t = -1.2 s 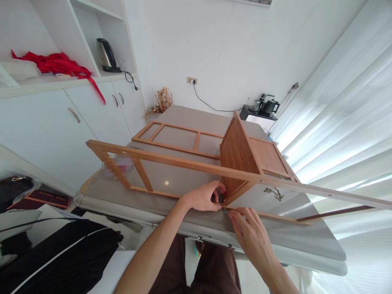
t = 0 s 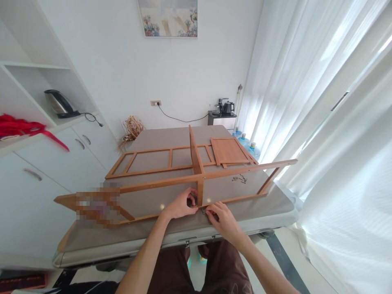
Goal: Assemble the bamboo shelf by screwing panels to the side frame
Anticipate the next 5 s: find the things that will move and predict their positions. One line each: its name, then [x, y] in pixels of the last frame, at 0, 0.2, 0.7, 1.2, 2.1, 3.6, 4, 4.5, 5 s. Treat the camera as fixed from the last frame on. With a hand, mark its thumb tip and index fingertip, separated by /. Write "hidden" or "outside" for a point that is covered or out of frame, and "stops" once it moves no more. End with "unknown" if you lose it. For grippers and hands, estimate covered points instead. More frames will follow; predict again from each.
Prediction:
bamboo side frame: [193, 179] [194, 179] [194, 183] [193, 181] [193, 181] [169, 192] [157, 193] [153, 195] [151, 195]
bamboo shelf panel: [195, 155] [196, 154] [195, 156] [195, 153] [195, 156] [173, 165] [167, 169] [163, 170] [162, 169]
metal hex key: [205, 211] [205, 210] [204, 209] [203, 207] [203, 208] [229, 206] [254, 199] [240, 170] hidden
left hand: [197, 209]/[199, 197] [199, 209]/[199, 196] [199, 206]/[198, 197] [198, 209]/[198, 197] [197, 209]/[196, 204] [175, 218]/[175, 216] [167, 218]/[170, 215] [168, 217]/[168, 213] [168, 213]/[166, 210]
right hand: [210, 212]/[208, 215] [210, 211]/[208, 214] [210, 210]/[207, 213] [210, 209]/[206, 212] [209, 210]/[206, 213] [232, 206]/[230, 208] [257, 198]/[254, 200] [240, 162]/[239, 166] [212, 159]/[211, 157]

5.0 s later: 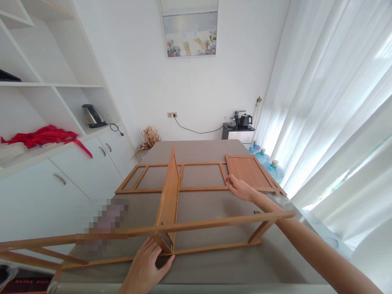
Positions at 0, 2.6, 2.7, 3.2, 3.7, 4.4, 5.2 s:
bamboo side frame: [153, 229] [162, 221] [164, 220] [156, 222] stops
bamboo shelf panel: [170, 194] [171, 189] stops
bamboo shelf panel: [248, 172] hidden [254, 165] [245, 158] [230, 186] [231, 184] [243, 181]
left hand: [171, 254]/[170, 249] [175, 231]/[174, 236] [175, 232]/[173, 237] [171, 252]/[153, 244] [242, 223]/[236, 197] [256, 213]/[249, 204] [261, 214]/[254, 205]

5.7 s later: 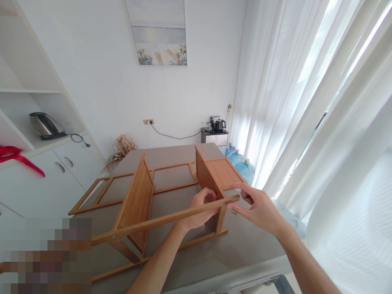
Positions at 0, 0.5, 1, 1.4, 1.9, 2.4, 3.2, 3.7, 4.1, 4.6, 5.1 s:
bamboo shelf panel: [207, 177] [209, 175] [206, 179] [206, 171] [203, 170] stops
left hand: [222, 207]/[217, 202] [218, 207]/[216, 201] [234, 246]/[225, 242] [219, 180]/[218, 172] [231, 189]/[224, 195] [231, 190]/[225, 194] stops
right hand: [230, 205]/[230, 189] [217, 184]/[228, 188] [220, 185]/[230, 186] [216, 185]/[229, 191] [239, 180]/[239, 188] [245, 209]/[241, 206] [238, 210]/[236, 212] [237, 212]/[236, 212] [243, 207]/[241, 208] [234, 220]/[229, 222] [232, 217]/[227, 214]

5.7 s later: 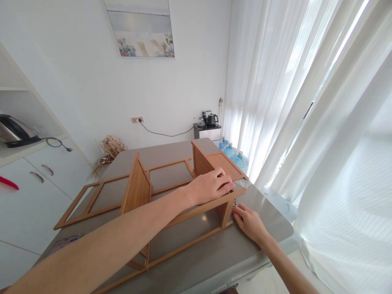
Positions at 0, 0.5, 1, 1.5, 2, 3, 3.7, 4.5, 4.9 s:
small metal screw: hidden hidden hidden [244, 204] [238, 198] [237, 196] [238, 195] [237, 198] [236, 200]
left hand: [234, 185]/[231, 189] [233, 186]/[231, 188] [234, 186]/[232, 189] [234, 184]/[231, 190] [233, 182]/[229, 189] [231, 182]/[230, 186] [235, 187]/[233, 190] [236, 198]/[242, 185] [235, 198]/[241, 190]
right hand: [235, 212]/[231, 214] [237, 206]/[234, 205] [233, 205]/[233, 208] [253, 210]/[250, 207] [242, 208]/[241, 205] [238, 202]/[240, 200] [239, 203]/[242, 199] [239, 200]/[240, 206] [239, 199]/[239, 209]

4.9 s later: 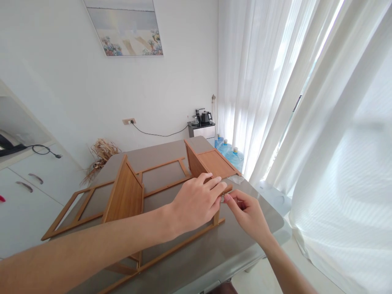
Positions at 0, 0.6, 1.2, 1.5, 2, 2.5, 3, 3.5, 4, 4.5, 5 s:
metal hex key: hidden hidden hidden hidden [236, 206] [238, 203] [229, 199] [226, 197] stops
right hand: [225, 197]/[226, 206] [233, 198]/[234, 212] [237, 197]/[234, 209] [240, 204]/[236, 201] [240, 206]/[235, 209] [241, 209]/[238, 197] [237, 208]/[232, 201] [234, 207]/[230, 202] stops

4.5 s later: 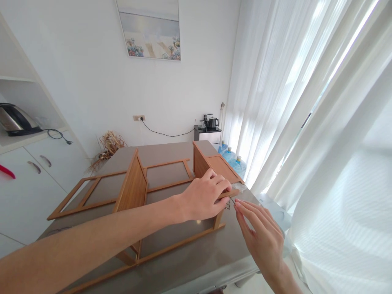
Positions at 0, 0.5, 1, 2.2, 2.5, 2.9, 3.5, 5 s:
metal hex key: [233, 201] [235, 200] [235, 201] [229, 203] [228, 205] [230, 200] [240, 195] [233, 201]
left hand: [229, 199]/[229, 193] [229, 199]/[231, 192] [230, 198]/[234, 198] [225, 194]/[232, 193] [220, 189]/[231, 193] [226, 193]/[231, 193] [227, 197]/[229, 193] [222, 195]/[226, 193]
right hand: [240, 215]/[235, 207] [242, 212]/[237, 206] [244, 214]/[237, 205] [234, 209]/[230, 204] [233, 213]/[230, 202] [231, 205]/[230, 205] [237, 201]/[244, 188] [233, 208]/[234, 205]

